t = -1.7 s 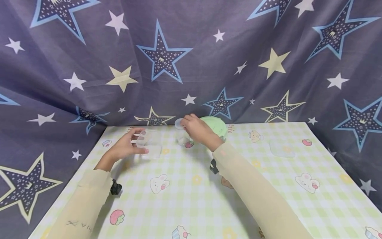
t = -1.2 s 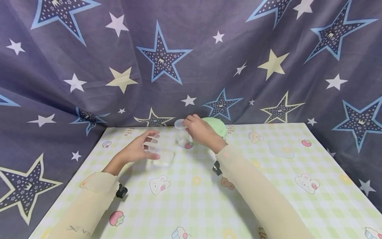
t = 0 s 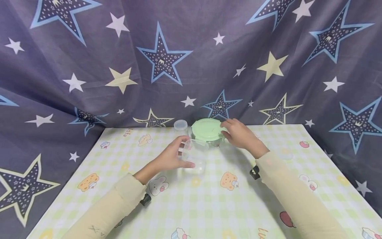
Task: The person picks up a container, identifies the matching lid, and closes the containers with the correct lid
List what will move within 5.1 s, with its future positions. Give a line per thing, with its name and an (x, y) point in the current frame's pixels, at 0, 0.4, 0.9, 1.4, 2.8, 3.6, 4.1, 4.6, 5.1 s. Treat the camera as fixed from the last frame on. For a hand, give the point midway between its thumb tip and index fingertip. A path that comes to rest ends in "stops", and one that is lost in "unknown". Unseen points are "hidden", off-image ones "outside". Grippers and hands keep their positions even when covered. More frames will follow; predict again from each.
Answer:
clear square plastic container: (195, 157) (203, 158) (209, 159) (211, 160) stops
clear square plastic lid: (282, 151) (282, 151) (282, 151) (282, 151) (277, 151) (273, 146) (258, 133) (244, 127) (232, 129)
left hand: (187, 150) (195, 152) (202, 153) (204, 155) stops
right hand: (216, 130) (234, 131) (258, 134) (273, 134) (281, 145) (278, 141) (265, 129) (250, 123) (239, 123)

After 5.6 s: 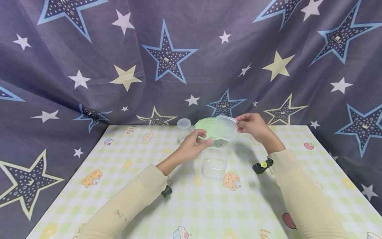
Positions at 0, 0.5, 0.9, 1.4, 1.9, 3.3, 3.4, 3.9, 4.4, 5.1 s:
clear square plastic lid: (226, 127) (217, 130) (215, 130) (214, 129) (214, 129) (214, 129) (214, 129) (213, 132) (213, 132) (214, 137)
left hand: (204, 135) (202, 126) (201, 126) (200, 127) (200, 126) (199, 126) (199, 126) (197, 130) (197, 129) (199, 132)
right hand: (231, 122) (223, 123) (220, 123) (220, 126) (221, 129) (220, 130) (219, 130) (218, 132) (220, 128) (219, 133)

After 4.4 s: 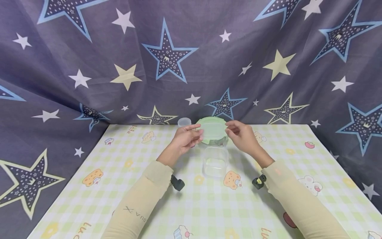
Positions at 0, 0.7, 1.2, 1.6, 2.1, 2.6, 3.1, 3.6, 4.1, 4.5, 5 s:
clear square plastic lid: (214, 131) (215, 136) (215, 144) (216, 150) (216, 154) (215, 157) stops
left hand: (197, 128) (200, 132) (200, 141) (202, 145) (201, 150) (200, 152) (200, 153) (200, 154) (201, 150) (203, 161) (203, 166)
right hand: (220, 127) (220, 133) (220, 139) (220, 144) (220, 149) (219, 150) (219, 152) (219, 152) (215, 150) (215, 163) (216, 167)

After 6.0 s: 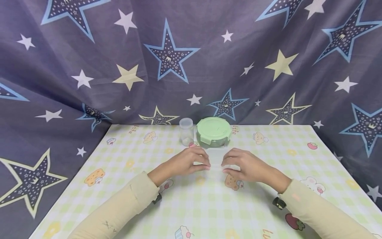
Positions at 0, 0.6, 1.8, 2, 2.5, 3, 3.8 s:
clear square plastic container: (216, 165) (226, 162) (248, 147) (250, 145) (252, 139) (251, 135) (250, 135)
clear square plastic lid: (216, 158) (226, 155) (249, 141) (250, 139) (252, 133) (251, 129) (250, 129)
left hand: (204, 168) (213, 164) (235, 149) (237, 146) (239, 140) (240, 136) (240, 136)
right hand: (218, 169) (229, 166) (249, 150) (251, 148) (253, 141) (253, 137) (253, 135)

